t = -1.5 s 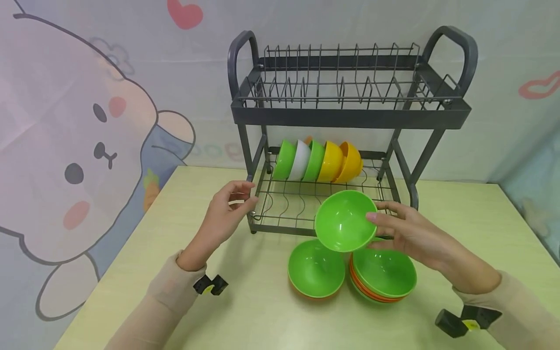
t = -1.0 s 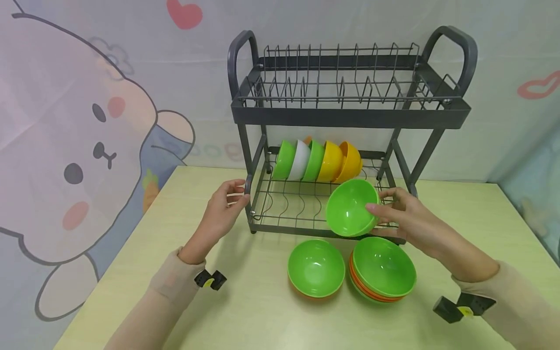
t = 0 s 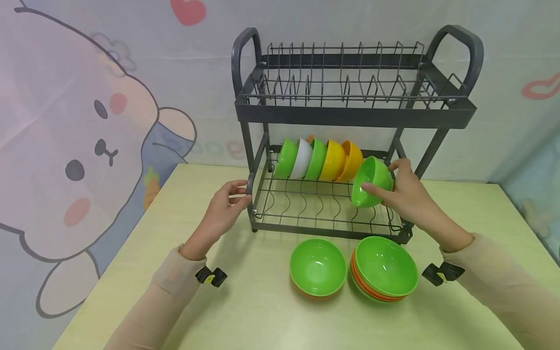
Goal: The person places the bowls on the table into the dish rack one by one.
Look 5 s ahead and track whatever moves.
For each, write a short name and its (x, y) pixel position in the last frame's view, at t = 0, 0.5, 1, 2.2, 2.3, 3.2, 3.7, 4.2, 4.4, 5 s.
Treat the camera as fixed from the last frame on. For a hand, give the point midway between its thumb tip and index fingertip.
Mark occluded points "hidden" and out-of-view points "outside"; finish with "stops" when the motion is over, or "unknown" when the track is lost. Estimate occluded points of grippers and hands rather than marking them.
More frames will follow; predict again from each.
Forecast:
green plastic bowl: (371, 181) (375, 170) (373, 163) stops
left hand: (250, 188) (250, 188) (250, 187) (250, 189) (250, 188) (251, 189) (250, 190) (262, 201) (271, 215) (289, 233)
right hand: (369, 177) (368, 168) (367, 157) (363, 153) (364, 153) (359, 164) (360, 165) (362, 162) (361, 164) (354, 181)

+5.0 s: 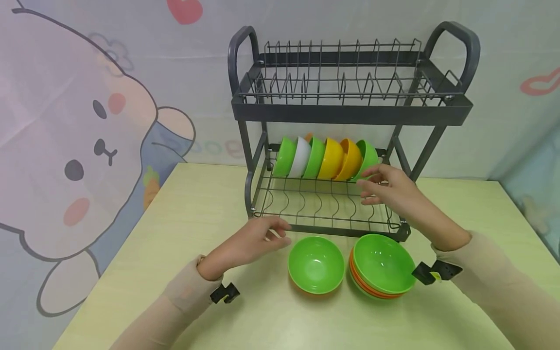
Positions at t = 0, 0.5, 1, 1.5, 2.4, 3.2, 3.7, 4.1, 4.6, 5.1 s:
green plastic bowl: (317, 264) (317, 264) (317, 264) (316, 265) (316, 261) (306, 237) (303, 233) (304, 224) (303, 213) (299, 202)
left hand: (288, 231) (293, 237) (295, 242) (294, 242) (289, 238) (281, 220) (280, 217) (273, 205) (252, 188) (250, 181)
right hand: (352, 179) (341, 205) (335, 225) (332, 228) (334, 220) (320, 215) (318, 218) (318, 212) (318, 202) (311, 189)

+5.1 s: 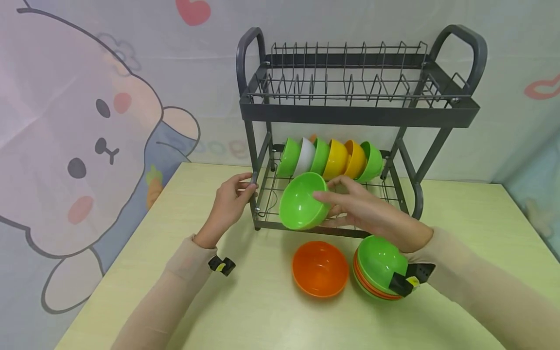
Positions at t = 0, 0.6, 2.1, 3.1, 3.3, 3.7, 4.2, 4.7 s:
green plastic bowl: (304, 201) (301, 192) (290, 188) (284, 190) stops
left hand: (255, 180) (255, 181) (256, 180) (256, 180) (256, 180) (254, 180) (253, 197) (277, 239)
right hand: (316, 190) (307, 181) (286, 173) (286, 171) (285, 174) (292, 179) (304, 185) (315, 195)

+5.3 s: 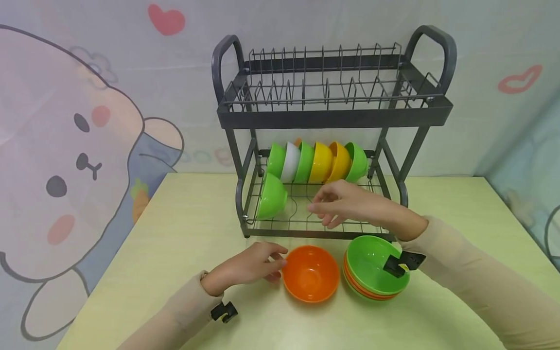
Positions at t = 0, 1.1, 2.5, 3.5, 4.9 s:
orange plastic bowl: (311, 274) (307, 273) (299, 242) (309, 217) (301, 198)
left hand: (285, 251) (286, 253) (280, 230) (255, 203) (240, 187)
right hand: (307, 207) (311, 219) (306, 220) (314, 199) (303, 184)

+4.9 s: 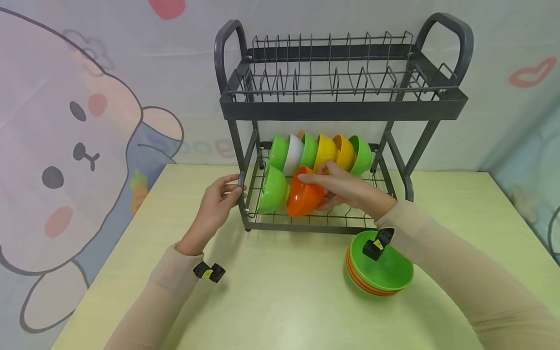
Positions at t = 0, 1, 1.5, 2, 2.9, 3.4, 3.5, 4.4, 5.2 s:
orange plastic bowl: (304, 193) (295, 192) stops
left hand: (241, 181) (241, 182) (242, 182) (242, 182) (242, 183) (239, 183) (239, 183) (262, 196) (307, 224)
right hand: (306, 179) (291, 178) (290, 179) (290, 179) (289, 187) (295, 186) (296, 185) (325, 193) (362, 210)

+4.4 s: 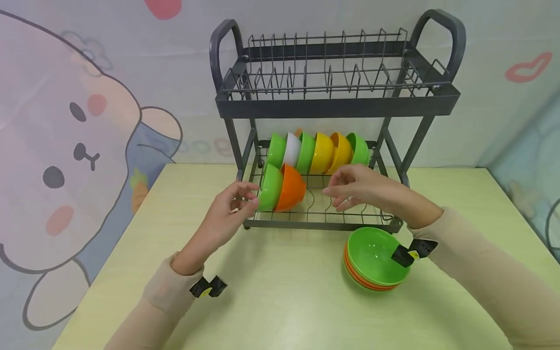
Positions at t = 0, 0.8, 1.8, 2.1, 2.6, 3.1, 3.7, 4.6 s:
left hand: (259, 194) (304, 221) (340, 235) (342, 234) (346, 236) stops
right hand: (322, 191) (359, 207) (397, 232) (400, 237) (396, 239) (396, 239) (397, 240) (406, 233)

